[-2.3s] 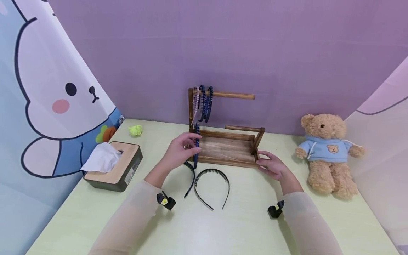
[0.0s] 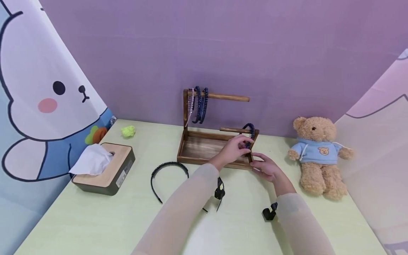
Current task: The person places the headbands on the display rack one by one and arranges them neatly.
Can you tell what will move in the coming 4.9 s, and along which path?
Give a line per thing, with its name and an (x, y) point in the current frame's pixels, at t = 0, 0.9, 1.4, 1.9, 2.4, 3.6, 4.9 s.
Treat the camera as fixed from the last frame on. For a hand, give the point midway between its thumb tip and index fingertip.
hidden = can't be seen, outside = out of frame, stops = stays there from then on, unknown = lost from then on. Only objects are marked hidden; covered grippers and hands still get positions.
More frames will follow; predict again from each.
left hand: (251, 146) (252, 146) (249, 145) (236, 145) (210, 146) (159, 160) (159, 168)

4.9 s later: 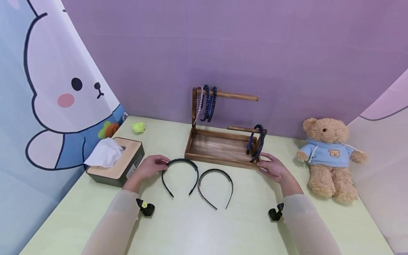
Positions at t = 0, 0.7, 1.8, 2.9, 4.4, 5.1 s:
navy toothed headband: (180, 176) (181, 174) (189, 160) (218, 138) (251, 138) (254, 140)
left hand: (167, 164) (168, 160) (181, 154) (219, 139) (254, 141) (256, 142)

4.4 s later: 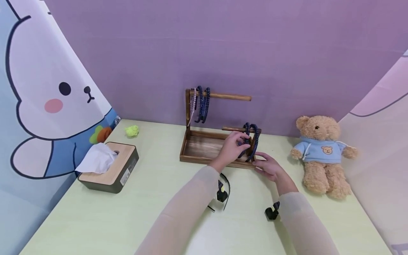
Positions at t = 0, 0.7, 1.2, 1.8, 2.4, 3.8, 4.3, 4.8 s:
left hand: (249, 141) (251, 141) (250, 142) (234, 143) (207, 154) (201, 176) stops

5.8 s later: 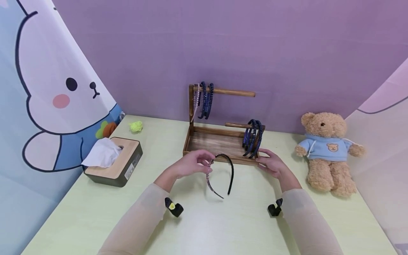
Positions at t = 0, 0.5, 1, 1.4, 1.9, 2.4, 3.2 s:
black and pink headband: (220, 174) (216, 147) (219, 135) (228, 134) (239, 135) (244, 136) (245, 137)
left hand: (212, 165) (213, 146) (221, 135) (230, 133) (242, 133) (248, 133) (248, 132)

